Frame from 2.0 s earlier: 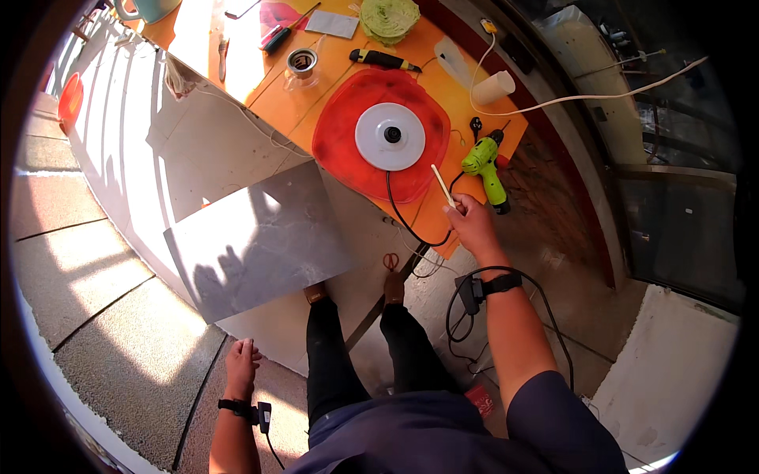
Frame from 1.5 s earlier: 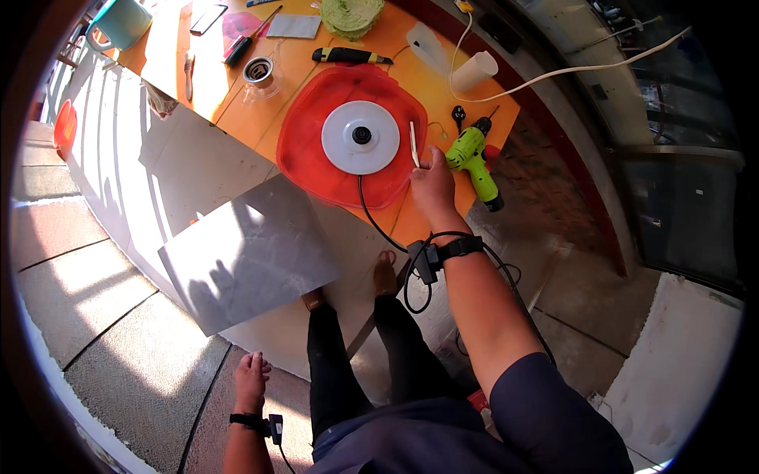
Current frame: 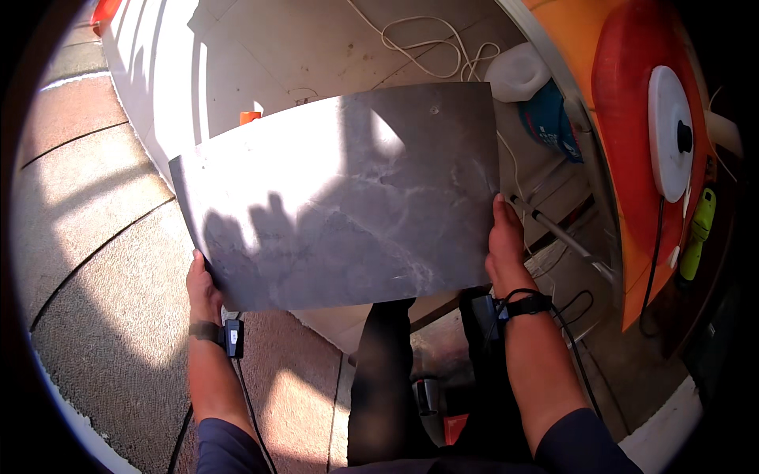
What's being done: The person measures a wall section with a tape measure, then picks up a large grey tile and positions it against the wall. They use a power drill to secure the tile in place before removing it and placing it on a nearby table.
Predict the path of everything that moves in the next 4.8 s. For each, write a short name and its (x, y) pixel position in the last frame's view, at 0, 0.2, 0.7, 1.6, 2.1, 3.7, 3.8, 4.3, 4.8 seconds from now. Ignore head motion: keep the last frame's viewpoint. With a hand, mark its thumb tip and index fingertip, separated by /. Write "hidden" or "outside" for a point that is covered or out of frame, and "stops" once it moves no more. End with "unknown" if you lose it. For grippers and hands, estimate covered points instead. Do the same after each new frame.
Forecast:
large grey marble-patterned tile: (342, 199) (335, 228) (322, 409) (602, 432) (644, 399) (664, 336) (664, 336) (667, 337) (661, 333)
left hand: (196, 250)/(213, 244) (189, 282)/(205, 273) (160, 388)/(176, 377) outside/(550, 460) (687, 361)/(672, 353) (683, 309)/(677, 308) (683, 308)/(676, 307) (684, 312)/(675, 314) (681, 308)/(671, 308)
right hand: (497, 197)/(489, 201) (514, 216)/(497, 216) (569, 350)/(545, 330) (591, 435)/(585, 429) (603, 430)/(599, 425) (645, 363)/(637, 366) (645, 363)/(637, 366) (645, 366)/(639, 367) (628, 381)/(623, 376)

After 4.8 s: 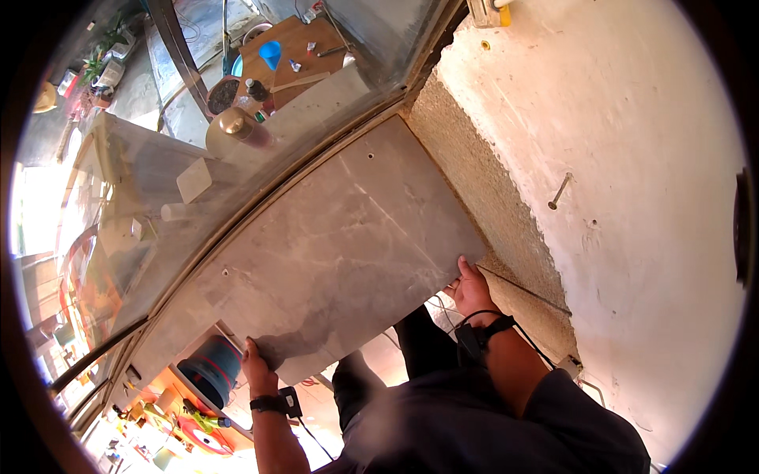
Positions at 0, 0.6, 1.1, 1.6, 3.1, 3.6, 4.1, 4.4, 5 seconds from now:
large grey marble-patterned tile: (336, 249) (338, 250) (339, 251) (341, 251) (336, 248) (336, 247) (334, 256) (340, 261) (347, 263)
right hand: (463, 257)/(456, 256) (466, 256)/(457, 254) (467, 253)/(460, 252) (470, 251)/(463, 251) (464, 256)/(454, 255) (462, 255)/(454, 254) (458, 264)/(451, 263) (463, 280)/(453, 277) (473, 279)/(466, 277)

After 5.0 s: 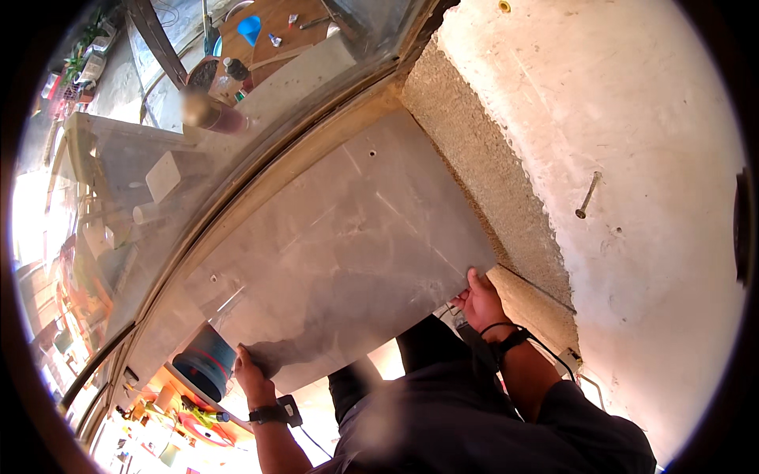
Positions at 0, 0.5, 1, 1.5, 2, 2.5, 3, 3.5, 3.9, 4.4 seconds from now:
right hand: (472, 268)/(464, 265) (472, 278)/(463, 273) (473, 274)/(464, 271) (474, 272)/(464, 268) (477, 273)/(467, 269) (477, 253)/(468, 251) (474, 273)/(464, 270) (475, 272)/(464, 268) (472, 268)/(461, 264) (469, 275)/(460, 273)

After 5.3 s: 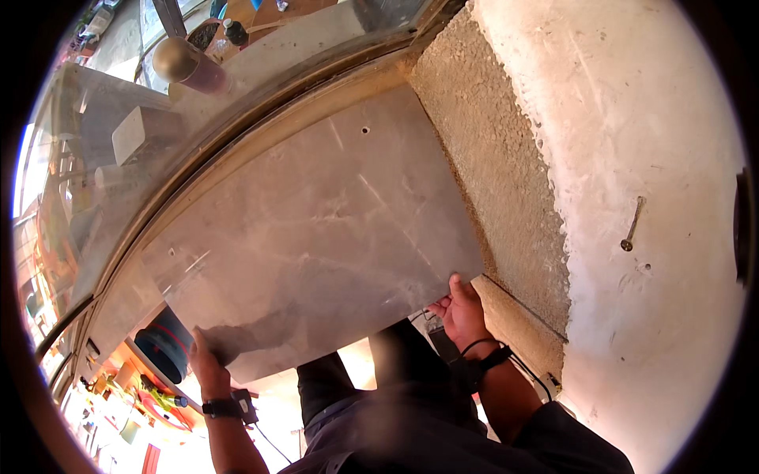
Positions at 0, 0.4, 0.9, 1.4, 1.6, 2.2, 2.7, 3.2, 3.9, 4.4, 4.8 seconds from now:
large grey marble-patterned tile: (313, 230) (313, 221) (316, 236) (313, 229) (309, 218) stops
left hand: (194, 330)/(209, 328) (192, 328)/(207, 326) (192, 331)/(207, 329) (193, 327)/(207, 322) (193, 324)/(208, 319) (191, 321)/(206, 315) (191, 319)/(207, 313) (193, 320)/(209, 314) stops
right hand: (455, 278)/(445, 273) (457, 263)/(445, 260) (460, 277)/(446, 275) (455, 273)/(442, 271) (455, 258)/(442, 255) (453, 251)/(440, 246) (453, 248)/(437, 246) (453, 249)/(439, 245) (449, 249)/(433, 238) stops

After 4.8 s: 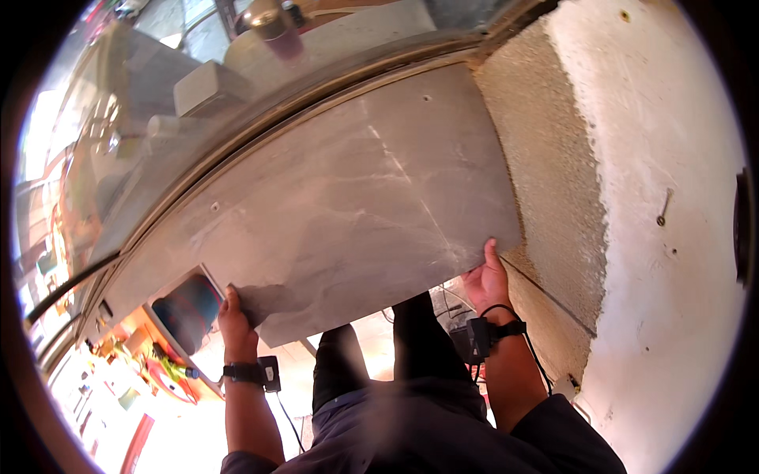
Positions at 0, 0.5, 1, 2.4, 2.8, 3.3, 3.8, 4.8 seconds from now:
large grey marble-patterned tile: (362, 196) (349, 208) stops
right hand: (493, 241)/(477, 232) (500, 237)/(482, 231) (502, 234)/(485, 231) (503, 235)/(488, 229) (502, 235)/(485, 229) (503, 235)/(485, 229) (454, 268)/(436, 261) (433, 269)/(421, 263)

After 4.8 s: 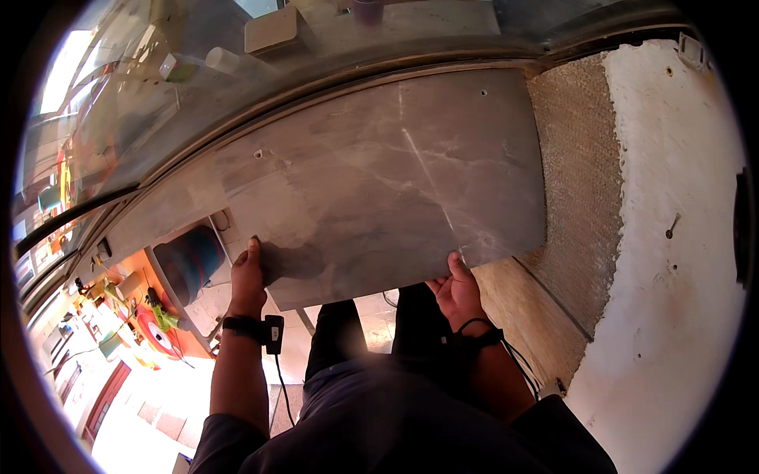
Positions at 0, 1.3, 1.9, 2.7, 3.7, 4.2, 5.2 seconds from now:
large grey marble-patterned tile: (385, 186) (387, 184) (383, 186) (415, 160) (449, 160) (401, 177) (390, 182)
green cordless drill: (161, 313) (161, 313) (161, 313) (161, 313) (162, 322) (142, 360) (126, 338)
left hand: (252, 239)/(268, 247) (252, 237)/(268, 244) (246, 251)/(258, 260) (197, 339)/(205, 344) (176, 323)/(180, 325) (161, 368)/(158, 353) (162, 364)/(143, 325)
right hand: (455, 253)/(442, 245) (450, 251)/(441, 246) (463, 248)/(448, 244) (496, 229)/(480, 232) (514, 234)/(510, 237) (476, 237)/(470, 232) (460, 238)/(449, 236)

